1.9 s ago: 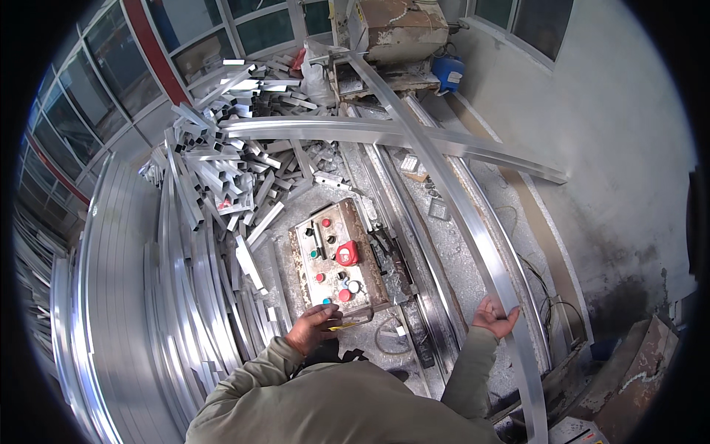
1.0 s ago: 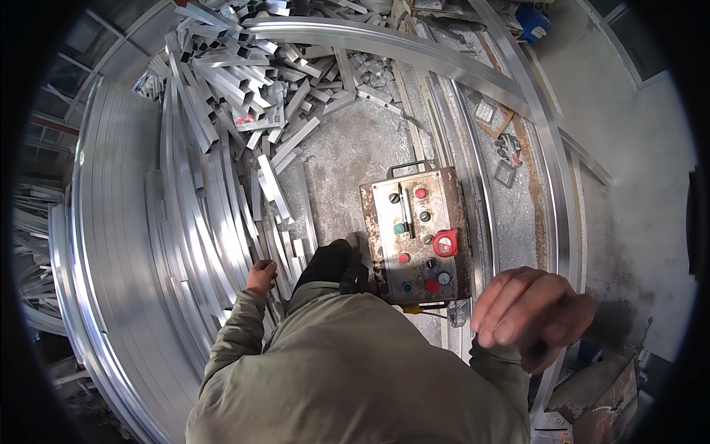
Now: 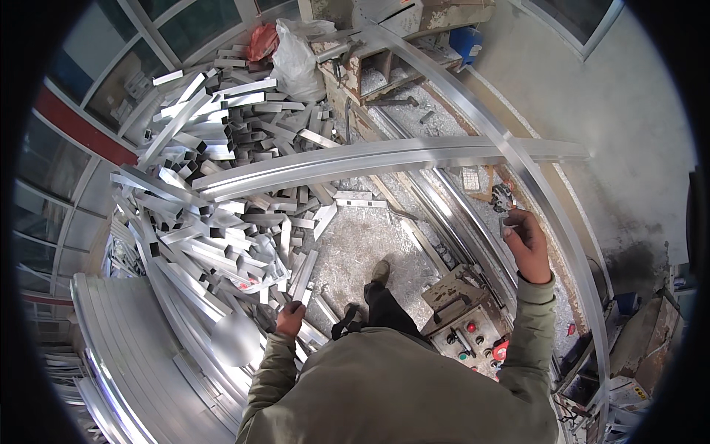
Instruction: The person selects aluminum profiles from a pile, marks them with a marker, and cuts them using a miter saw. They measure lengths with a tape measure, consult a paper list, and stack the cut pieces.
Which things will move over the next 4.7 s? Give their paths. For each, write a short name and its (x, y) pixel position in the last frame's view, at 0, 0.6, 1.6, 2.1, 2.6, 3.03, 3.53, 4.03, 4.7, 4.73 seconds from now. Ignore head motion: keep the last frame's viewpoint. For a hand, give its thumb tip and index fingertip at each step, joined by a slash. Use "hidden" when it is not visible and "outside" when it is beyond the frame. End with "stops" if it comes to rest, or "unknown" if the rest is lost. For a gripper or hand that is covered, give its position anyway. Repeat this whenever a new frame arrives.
long aluminum profile: (558, 219) (529, 196) (516, 192) (513, 200) (514, 190) (544, 219) (551, 224) (556, 232) (565, 254) (566, 253)
left hand: (302, 305)/(300, 303) (321, 212)/(316, 211) (475, 122)/(486, 109) (471, 122)/(483, 109) (466, 116)/(484, 105) (464, 115)/(481, 100) (463, 114)/(478, 94) (490, 147)/(510, 131) stops
right hand: (506, 232)/(510, 218) (504, 155)/(518, 143) (499, 159)/(521, 153) (495, 156)/(517, 152) (459, 228)/(466, 233) (439, 341)/(436, 351) (452, 346)/(440, 347) (464, 371)/(471, 381) stops

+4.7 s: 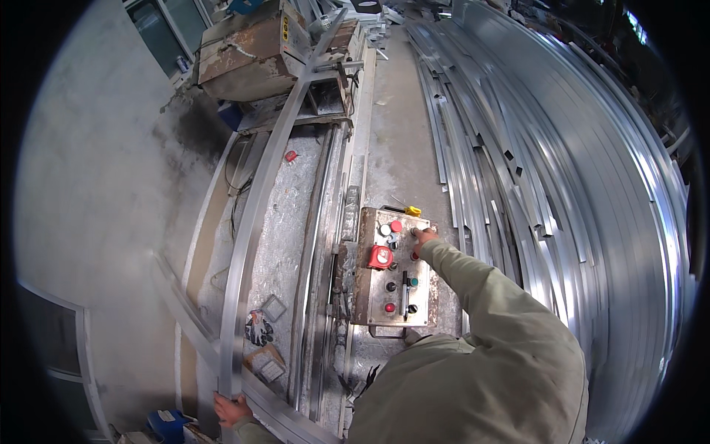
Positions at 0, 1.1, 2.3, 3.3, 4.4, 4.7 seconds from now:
long aluminum profile: (244, 244) (242, 291) (235, 334) (237, 332) (239, 265) (238, 263)
left hand: (245, 401)/(214, 393) (248, 398)/(217, 391) (227, 391)/(217, 385) (243, 388)/(216, 386) (244, 396)/(214, 391) (239, 396)/(213, 390)
right hand: (415, 251)/(413, 232) (422, 245)/(418, 226) (421, 232)/(412, 216) (423, 279)/(431, 276) (435, 317)/(440, 309) (461, 333)/(467, 328)

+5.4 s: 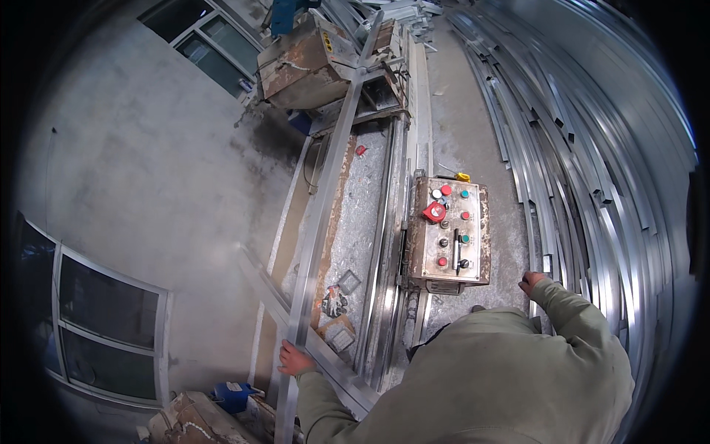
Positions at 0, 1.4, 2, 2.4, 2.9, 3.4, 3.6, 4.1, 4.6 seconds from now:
long aluminum profile: (314, 238) (382, 308) (346, 335) (358, 307) stops
red tape measure: (435, 212) (435, 212) (435, 212) (435, 212) (436, 210) (379, 317) (360, 368) (362, 342) (331, 404)
left hand: (297, 353)/(283, 343) (377, 408)/(357, 397) (337, 416)/(315, 408) (375, 414)/(355, 416) (406, 385)/(384, 382) (369, 359)/(365, 349) (368, 366)/(364, 358) outside outside
right hand: (519, 286)/(525, 282) (381, 224)/(385, 232) (404, 226)/(404, 230) (467, 181)/(467, 182) (446, 219)/(426, 201) (373, 301)/(366, 304) (370, 365)/(353, 357) (357, 343)/(359, 339) (329, 406)/(335, 402)

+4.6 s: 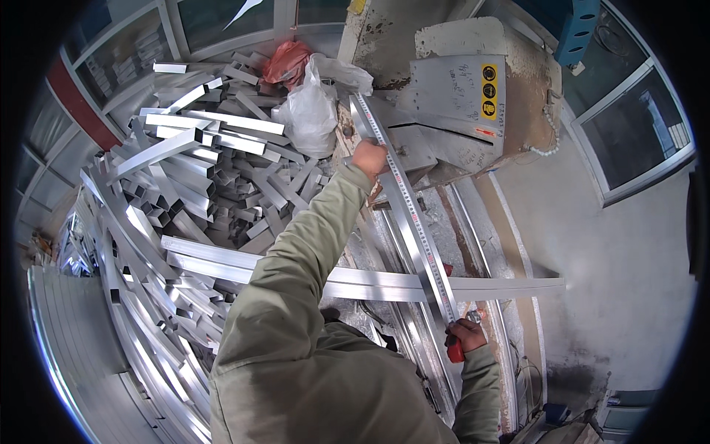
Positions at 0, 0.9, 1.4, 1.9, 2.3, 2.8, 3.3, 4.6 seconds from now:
long aluminum profile: (446, 311) (446, 311) (446, 311) (446, 311) (446, 311) (446, 311) outside outside
red tape measure: (455, 349) outside outside outside outside outside outside outside
left hand: (386, 144)/(388, 143) (372, 301)/(372, 297) (400, 426)/(402, 419) outside outside outside outside outside
right hand: (451, 325)/(447, 331) outside outside outside outside outside outside outside

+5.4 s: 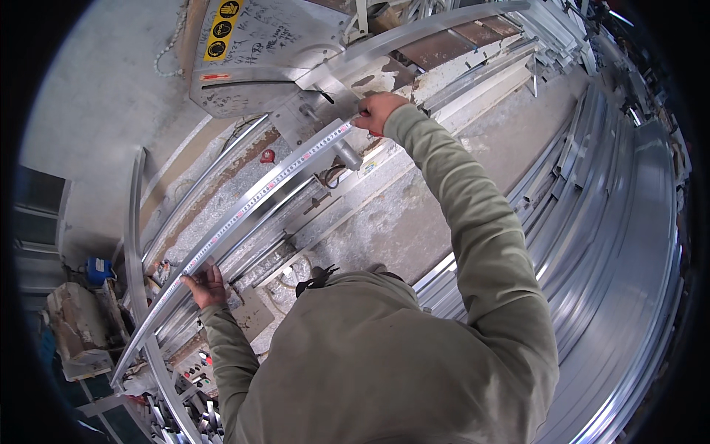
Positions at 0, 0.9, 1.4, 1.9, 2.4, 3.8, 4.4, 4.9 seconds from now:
long aluminum profile: (184, 272) (175, 277) (173, 274) (173, 275) (174, 269) (176, 270) (187, 264) (167, 274)
red tape measure: (375, 125) (382, 114) (385, 111) (385, 110) (385, 111) (383, 112) (347, 185) (306, 295)
left hand: (180, 277)/(194, 262) (169, 290)/(176, 273) (168, 292)/(172, 274) (168, 291)/(172, 274) (168, 292)/(172, 274) (172, 287)/(177, 267) (184, 277)/(202, 263) (168, 372)/(168, 356)
right hand: (356, 123)/(369, 118) (363, 118)/(379, 109) (365, 115)/(382, 106) (365, 116)/(379, 106) (365, 116)/(379, 106) (366, 118)/(383, 110) (322, 178)/(328, 173) (285, 291)/(292, 289)

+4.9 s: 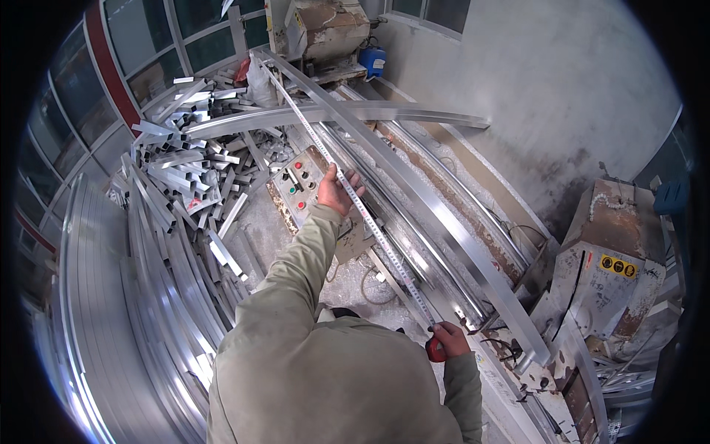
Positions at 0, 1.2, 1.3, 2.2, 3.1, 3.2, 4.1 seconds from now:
long aluminum profile: (402, 170) (402, 170) (402, 170) (402, 170) (402, 170) (402, 170) (292, 68)
red tape measure: (436, 349) (323, 184) (322, 182) (311, 166) hidden hidden hidden
white marker pen: hidden (290, 174) (290, 174) (293, 164) (267, 71) (283, 61) (272, 48)
black marker cap: hidden (299, 185) (299, 185) hidden (239, 131) (244, 125) hidden
left hand: (330, 164)/(345, 167) (239, 303)/(236, 308) (235, 309)/(233, 317) (204, 209)/(204, 212) (230, 97)/(230, 103) (236, 95)/(235, 100) (290, 64)/(290, 62)
right hand: (435, 328)/(430, 330) (321, 178)/(330, 182) (321, 172)/(331, 175) (291, 171)/(297, 170) (271, 69)/(269, 73) (288, 58)/(287, 63) (270, 48)/(272, 49)

